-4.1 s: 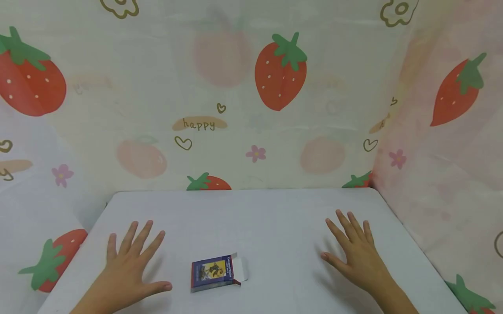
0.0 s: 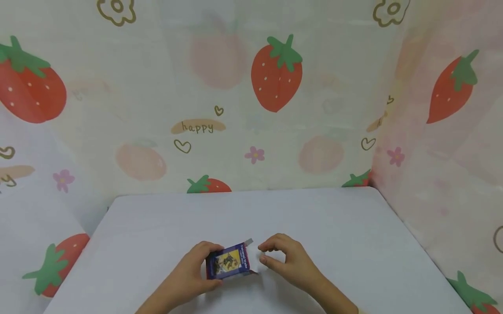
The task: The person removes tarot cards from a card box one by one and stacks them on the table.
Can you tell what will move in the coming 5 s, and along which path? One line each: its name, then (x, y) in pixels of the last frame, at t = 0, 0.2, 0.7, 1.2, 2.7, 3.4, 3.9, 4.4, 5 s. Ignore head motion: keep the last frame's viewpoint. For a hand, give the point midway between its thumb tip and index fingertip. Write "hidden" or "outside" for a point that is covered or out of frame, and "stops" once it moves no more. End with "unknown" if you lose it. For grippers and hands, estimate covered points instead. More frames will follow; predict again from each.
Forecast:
white tarot card with red-robed figure: hidden hidden hidden hidden (260, 251) (260, 247) (265, 241) (270, 230) (276, 224)
right hand: (256, 247) (254, 249) (252, 250) (255, 252) (263, 240) (270, 231) (276, 221) (279, 211) (282, 204)

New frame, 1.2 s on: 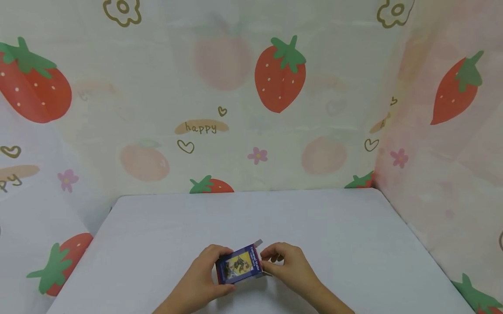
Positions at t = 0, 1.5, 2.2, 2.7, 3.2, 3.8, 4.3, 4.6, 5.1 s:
white tarot card with red-robed figure: hidden (264, 250) (264, 247) (269, 240) (274, 230) (280, 224) (288, 219) (290, 222) (290, 225)
right hand: (257, 253) (266, 240) (273, 232) (279, 222) (282, 211) (285, 205) (288, 201) (287, 202) (283, 205)

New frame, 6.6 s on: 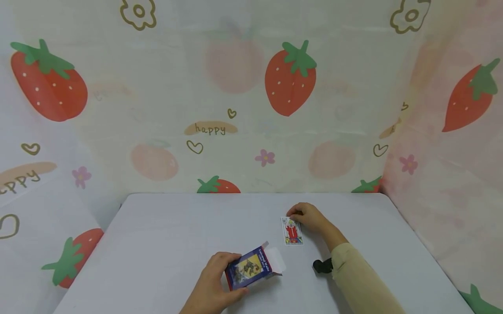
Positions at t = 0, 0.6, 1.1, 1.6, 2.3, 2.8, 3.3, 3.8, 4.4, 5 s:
right hand: (284, 212) (287, 210) (287, 212) (286, 225) (272, 242) (267, 248) (264, 252) (266, 252) (267, 251) (271, 245)

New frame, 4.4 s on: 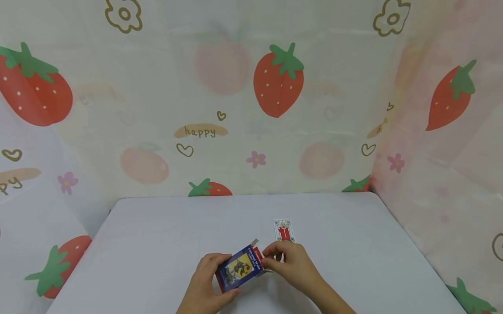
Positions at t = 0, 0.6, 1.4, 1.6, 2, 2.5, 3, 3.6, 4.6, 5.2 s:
red-orange Emperor tarot card: (258, 255) (262, 253) (264, 251) (265, 250) (265, 249) (267, 246) (271, 239) (280, 226) (284, 221) (285, 225)
right hand: (259, 252) (263, 246) (271, 238) (272, 236) (274, 233) (278, 228) (281, 221) (286, 207) (283, 200) (283, 204)

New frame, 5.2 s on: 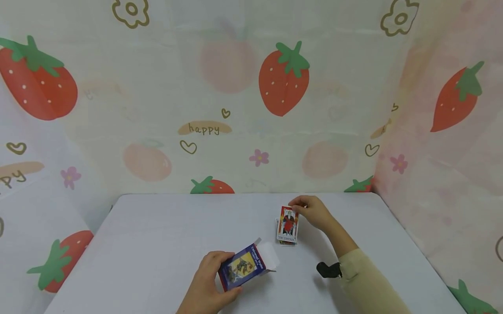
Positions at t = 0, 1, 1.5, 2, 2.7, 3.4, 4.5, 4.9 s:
right hand: (285, 203) (282, 207) (281, 209) (280, 210) (280, 211) (281, 208) (279, 222) (276, 231)

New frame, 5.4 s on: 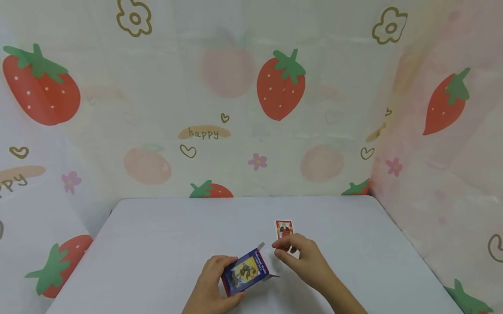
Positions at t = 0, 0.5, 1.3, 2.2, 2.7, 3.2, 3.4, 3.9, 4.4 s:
blue tarot card box: (245, 272) (248, 273) (252, 271) (249, 272) (250, 264) (256, 256) (254, 257) (249, 259) (249, 259)
left hand: (241, 268) (243, 267) (248, 267) (243, 267) (244, 260) (251, 251) (249, 254) (244, 256) (243, 256)
right hand: (270, 243) (266, 247) (267, 248) (264, 254) (267, 248) (275, 237) (275, 237) (278, 233) (281, 224)

